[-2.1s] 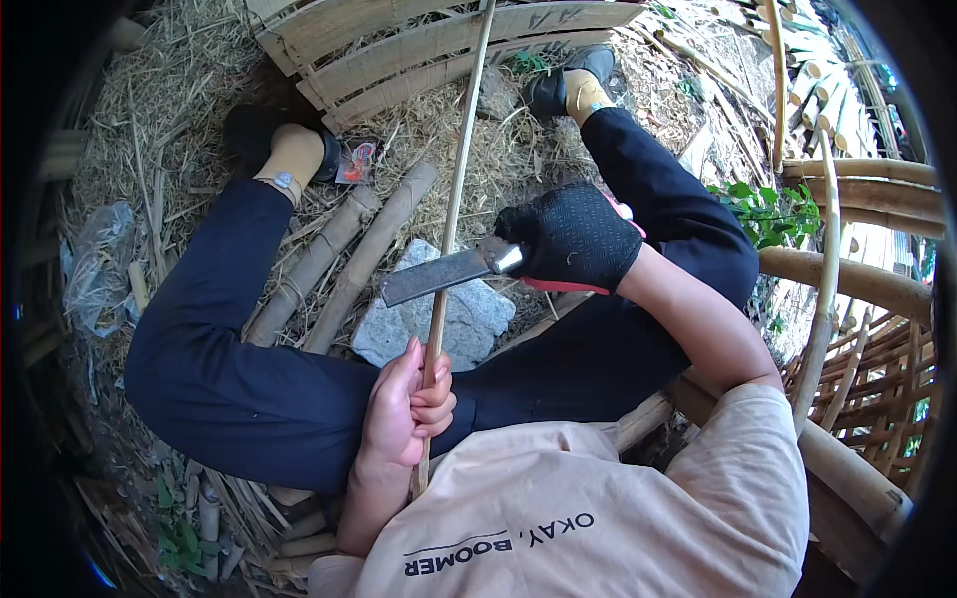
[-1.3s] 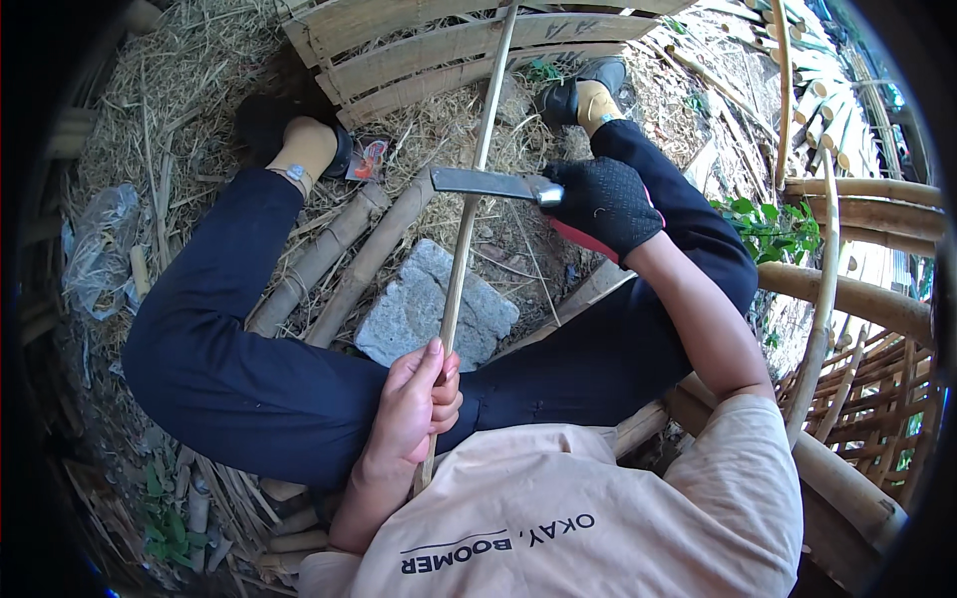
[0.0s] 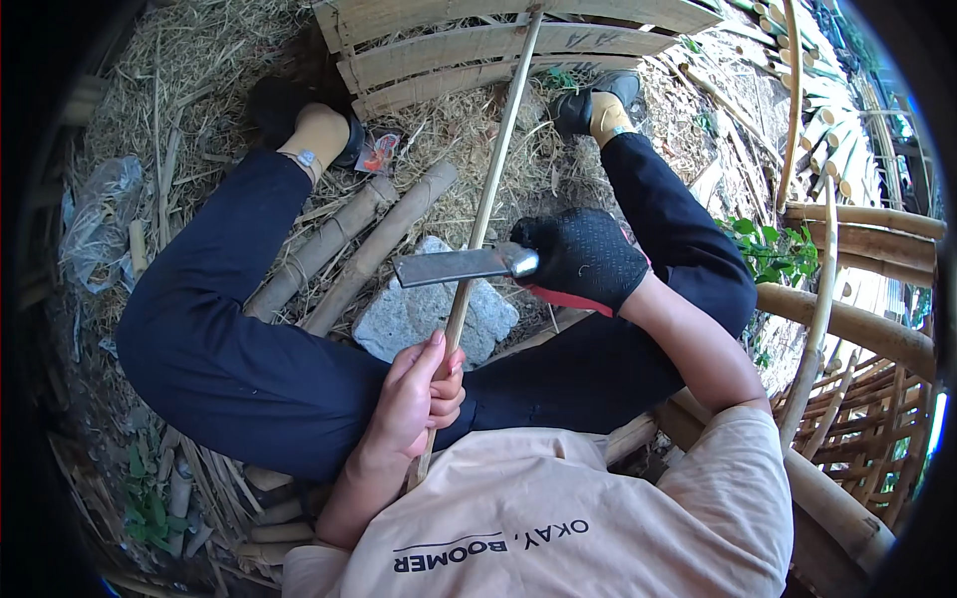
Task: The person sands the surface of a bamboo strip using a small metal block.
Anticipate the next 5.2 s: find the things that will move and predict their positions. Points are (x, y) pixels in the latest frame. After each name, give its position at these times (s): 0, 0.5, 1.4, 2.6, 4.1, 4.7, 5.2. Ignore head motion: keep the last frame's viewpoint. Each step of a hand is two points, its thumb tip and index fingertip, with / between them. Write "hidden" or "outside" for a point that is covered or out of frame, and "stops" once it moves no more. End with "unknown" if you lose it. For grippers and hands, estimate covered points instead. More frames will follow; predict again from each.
flat metal knife: (481, 263) (483, 243) (500, 268) (489, 286) (513, 203) (480, 286) (543, 152)
right hand: (518, 270)/(527, 253) (530, 247)/(534, 236) (538, 273)/(541, 256) (533, 285)/(534, 268) (552, 210)/(555, 198) (525, 274)/(526, 256) (569, 175)/(578, 171)

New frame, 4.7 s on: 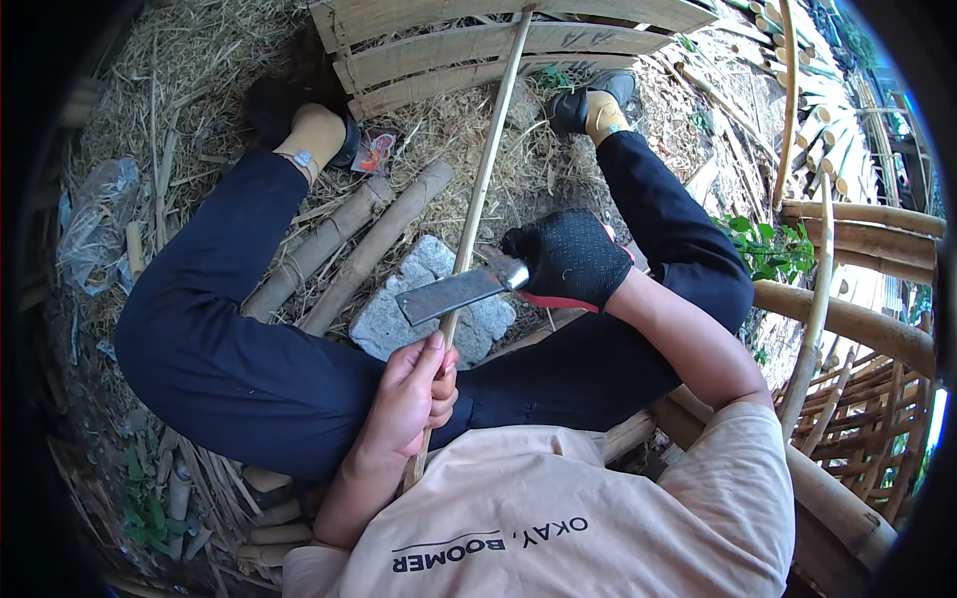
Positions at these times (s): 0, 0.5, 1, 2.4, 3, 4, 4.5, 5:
flat metal knife: (477, 286) (539, 152) (481, 278) (491, 246) (541, 151) (531, 187) (489, 271) (541, 161)
right hand: (521, 273)/(522, 255) (565, 174)/(573, 170) (522, 279)/(525, 263) (530, 249)/(536, 232) (563, 180)/(578, 173) (557, 208)/(564, 197) (526, 268)/(524, 246) (570, 186)/(576, 181)

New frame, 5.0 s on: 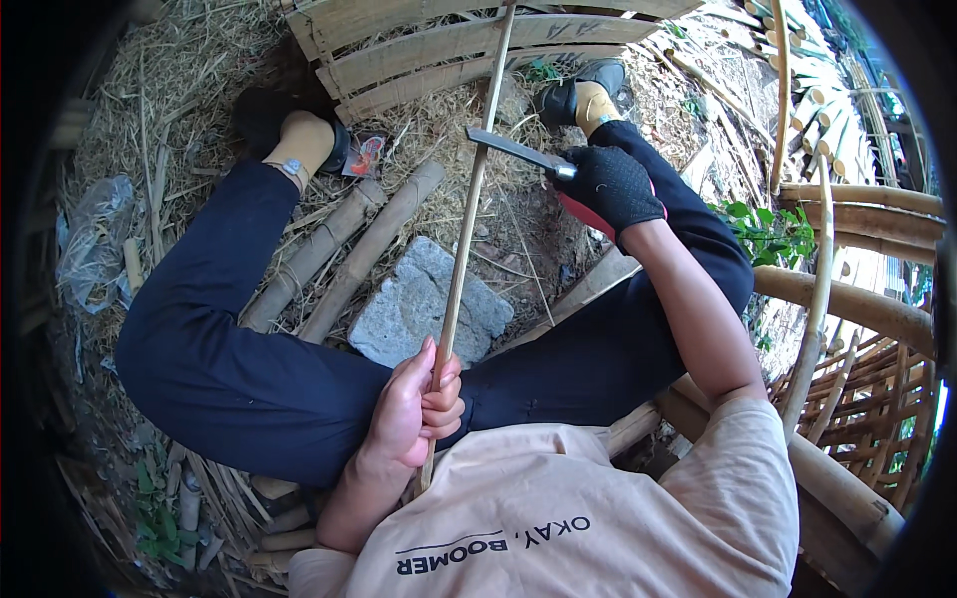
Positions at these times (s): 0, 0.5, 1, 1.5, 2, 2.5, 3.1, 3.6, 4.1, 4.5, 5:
flat metal knife: (531, 155) (488, 245) (520, 172) (493, 243) (507, 187) (497, 254) (532, 154) (482, 278) (520, 188) (482, 282) (532, 166)
right hand: (561, 180)/(567, 174) (522, 249)/(523, 232) (546, 186)/(551, 180) (519, 249)/(529, 231) (539, 212)/(543, 203) (520, 258)/(528, 239) (552, 179)/(564, 174) (518, 282)/(516, 260) (542, 207)/(551, 196) (516, 284)/(515, 265) (554, 185)/(563, 180)

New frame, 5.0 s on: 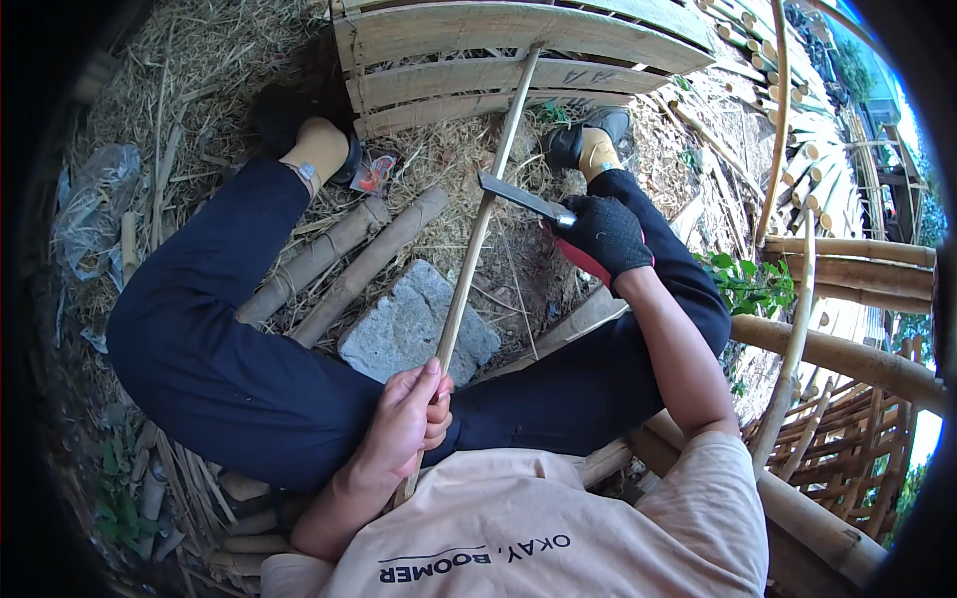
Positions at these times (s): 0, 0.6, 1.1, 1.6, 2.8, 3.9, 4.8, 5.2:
flat metal knife: (535, 205) (483, 293) (526, 229) (490, 276) (493, 267) (536, 198) (535, 198) (476, 308)
right hand: (554, 225)/(563, 221) (529, 298)/(523, 280) (536, 256)/(551, 243) (529, 279)/(529, 265) (521, 273)/(530, 255) (550, 225)/(564, 222) (556, 227)/(566, 219) (510, 312)/(513, 291)

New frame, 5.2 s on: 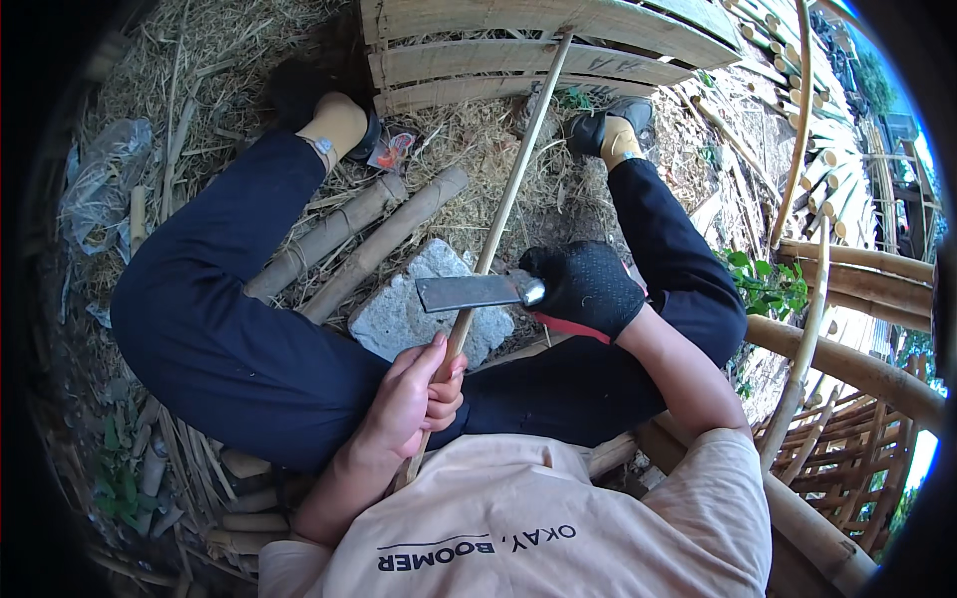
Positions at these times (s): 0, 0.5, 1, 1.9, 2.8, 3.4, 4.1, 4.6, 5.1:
flat metal knife: (493, 290) (542, 191) (498, 281) (519, 233) (533, 199) (499, 282) (568, 171) (487, 284) (566, 165)
right hand: (528, 296)/(531, 274) (570, 219)/(577, 211) (534, 292)/(535, 266) (560, 252)/(565, 230) (571, 224)/(576, 217) (535, 293)/(536, 274) (584, 195)/(597, 191) (527, 286)/(532, 272) (580, 193)/(594, 194)

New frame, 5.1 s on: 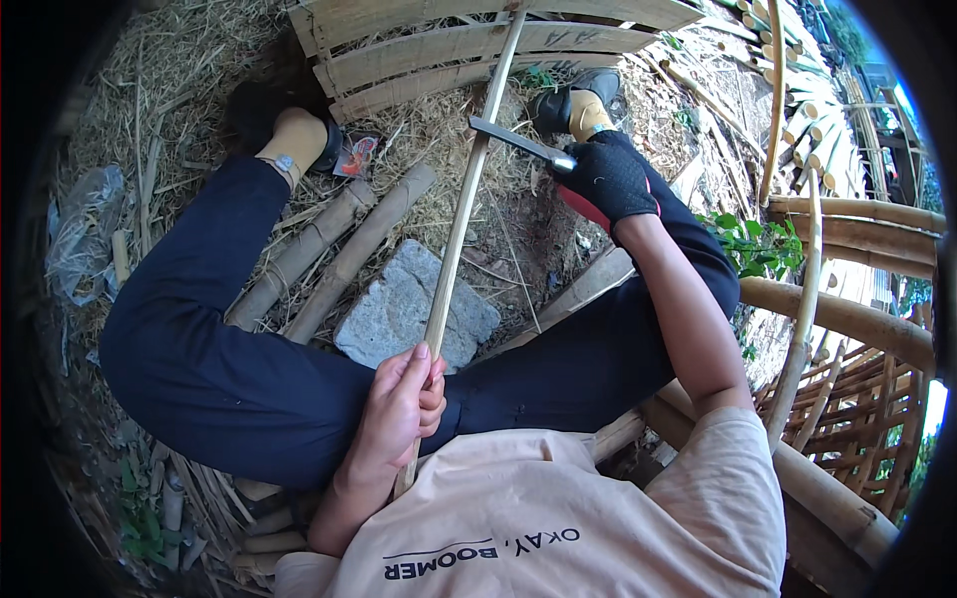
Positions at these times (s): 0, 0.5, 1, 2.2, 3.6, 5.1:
flat metal knife: (532, 148) (463, 295) (524, 165) (481, 281) (474, 259) (543, 146)
right hand: (550, 174)/(566, 174) (507, 298)/(506, 278) (553, 195)/(559, 186) (514, 281)/(518, 263) (515, 249)/(518, 235) (564, 171)/(576, 168)

